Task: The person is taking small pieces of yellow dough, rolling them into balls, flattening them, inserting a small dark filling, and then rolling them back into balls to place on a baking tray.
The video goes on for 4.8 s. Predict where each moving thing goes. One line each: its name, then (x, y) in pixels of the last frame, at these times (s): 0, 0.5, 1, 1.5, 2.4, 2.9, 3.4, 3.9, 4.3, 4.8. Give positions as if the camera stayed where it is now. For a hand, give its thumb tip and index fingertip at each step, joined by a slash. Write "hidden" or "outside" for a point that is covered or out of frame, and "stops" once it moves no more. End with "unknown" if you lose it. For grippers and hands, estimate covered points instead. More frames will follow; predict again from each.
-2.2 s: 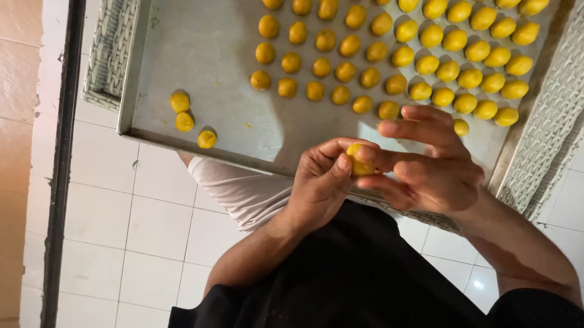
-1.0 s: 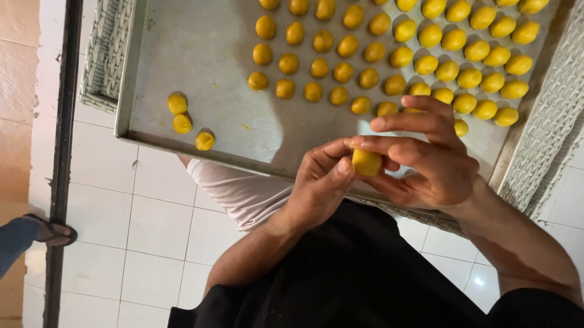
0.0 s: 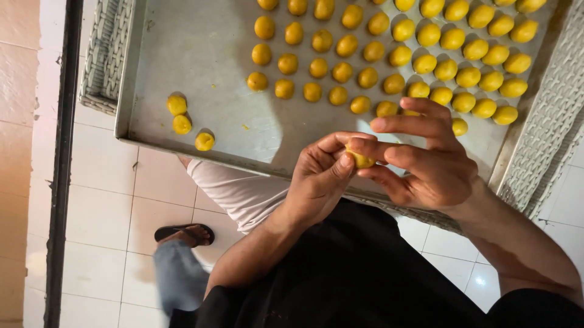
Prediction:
yellow filled dough ball: (360, 157) (352, 167) hidden hidden hidden hidden hidden hidden (319, 151) (317, 169)
left hand: (352, 160)/(369, 145) (347, 146)/(367, 126) (249, 211)/(238, 160) (243, 115)/(314, 76) (260, 109)/(334, 80) (211, 113)/(291, 98) (264, 125)/(293, 128) (225, 118)/(278, 114) (263, 104)/(325, 73) (270, 112)/(344, 68)
right hand: (356, 172)/(387, 158) (347, 209)/(355, 127) (293, 226)/(272, 152) (305, 209)/(294, 146) (301, 221)/(282, 149) (309, 221)/(289, 136) (302, 251)/(267, 163) (301, 233)/(277, 147) (307, 191)/(307, 144) (316, 178)/(314, 155)

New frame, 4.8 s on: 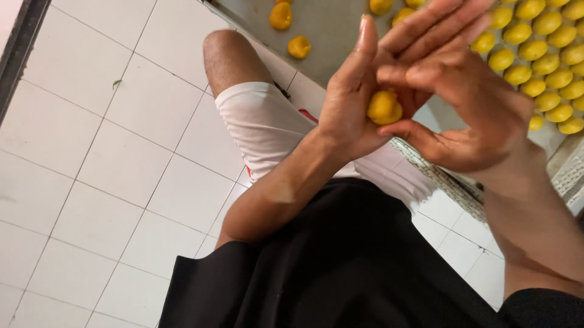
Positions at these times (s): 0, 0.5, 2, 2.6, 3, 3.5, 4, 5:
yellow filled dough ball: (385, 108) (391, 110) (381, 92) (401, 95) (409, 100) (397, 99) (402, 98) hidden
left hand: (365, 18)/outside (369, 31)/(444, 10) (371, 16)/outside (394, 25)/outside (377, 29)/(443, 6) (381, 36)/(447, 26) (387, 41)/(452, 33) (292, 34)/outside
right hand: (379, 118)/(401, 83) (381, 121)/(405, 98) (406, 99)/(430, 89) (396, 112)/(425, 84) (390, 112)/(408, 84) (390, 107)/(410, 76) (405, 94)/(426, 110) (355, 181)/(340, 86)

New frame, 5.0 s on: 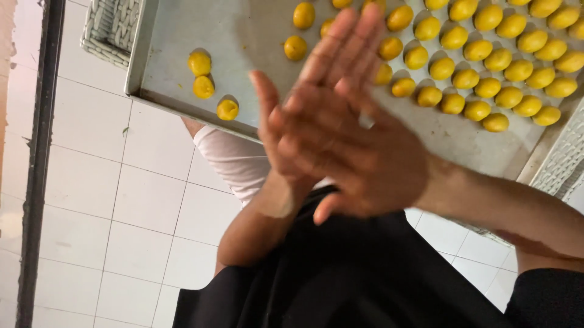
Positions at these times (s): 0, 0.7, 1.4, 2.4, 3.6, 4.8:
yellow filled dough ball: hidden hidden hidden (327, 140) (381, 132) (382, 131)
left hand: (245, 77)/(341, 19) (245, 90)/(351, 37) (244, 87)/(334, 38) (266, 71)/(366, 37) (371, 137)/(370, 120) (362, 130)/(366, 123)
right hand: (308, 213)/(283, 130) (310, 222)/(283, 147) (309, 221)/(281, 146) (345, 163)/(364, 102) (372, 145)/(414, 121) (392, 156)/(432, 93)

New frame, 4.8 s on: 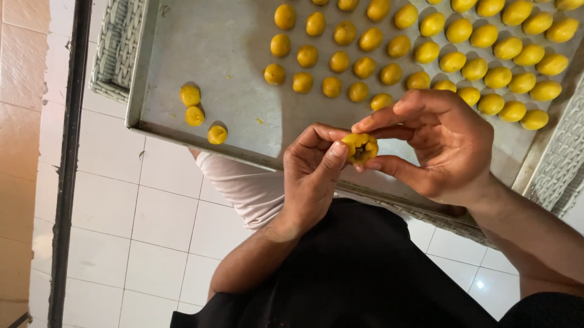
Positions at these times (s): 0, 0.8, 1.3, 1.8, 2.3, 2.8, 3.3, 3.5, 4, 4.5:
yellow filled dough ball: (360, 149) (362, 148) (366, 147) (363, 145) (367, 148) (360, 144) (368, 145) (360, 141) (358, 139) (357, 136)
left hand: (341, 148)/(346, 141) (355, 157)/(349, 142) (362, 164)/(349, 141) (358, 161)/(346, 137) (352, 155)/(346, 128) (357, 156)/(361, 133) (362, 158)/(365, 136) (362, 158)/(366, 134) (354, 153)/(363, 134) (350, 148)/(364, 115)
right hand: (373, 172)/(402, 111) (373, 169)/(392, 114) (375, 166)/(396, 122) (379, 161)/(399, 117) (367, 175)/(388, 139) (358, 150)/(368, 144) (362, 162)/(381, 141) (369, 155)/(380, 139) (371, 144)/(385, 150) (363, 145)/(374, 151)

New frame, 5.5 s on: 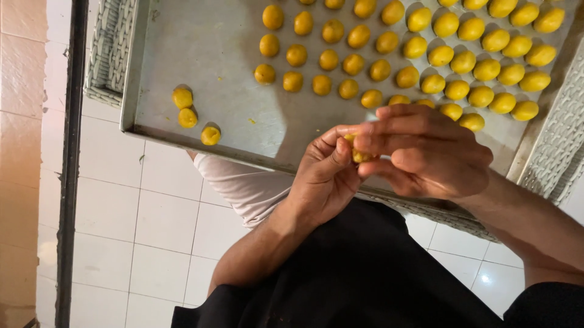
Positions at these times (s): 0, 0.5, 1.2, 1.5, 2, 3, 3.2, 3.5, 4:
yellow filled dough ball: (360, 150) (363, 151) (364, 151) (363, 150) (364, 147) (395, 156) (395, 159) (392, 156) (397, 159)
left hand: (344, 145)/(358, 134) (341, 146)/(358, 134) (350, 150)/(365, 138) (351, 155)/(360, 137) (358, 157)/(376, 137) (380, 160)/(393, 142) (379, 160)/(391, 143) (388, 168)/(400, 144) (382, 161)/(399, 146)
right hand: (359, 159)/(369, 157) (350, 162)/(383, 131) (355, 167)/(374, 157) (353, 161)/(373, 149) (364, 158)/(377, 158) (380, 153)/(409, 151) (377, 163)/(406, 154) (376, 162)/(411, 150) (389, 172)/(420, 150)

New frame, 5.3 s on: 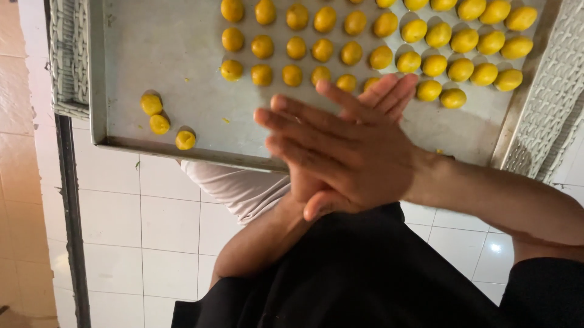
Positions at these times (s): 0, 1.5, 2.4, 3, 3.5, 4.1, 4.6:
left hand: (301, 150)/(318, 98) (242, 115)/(332, 86) (223, 107)/(313, 63) (230, 111)/(318, 76) (222, 113)/(310, 79) (195, 111)/(283, 62) (185, 117)/(274, 61)
right hand: (307, 224)/(265, 139) (299, 224)/(258, 143) (280, 230)/(245, 163) (291, 208)/(254, 133) (290, 213)/(253, 140) (293, 223)/(254, 152) (293, 229)/(252, 158)

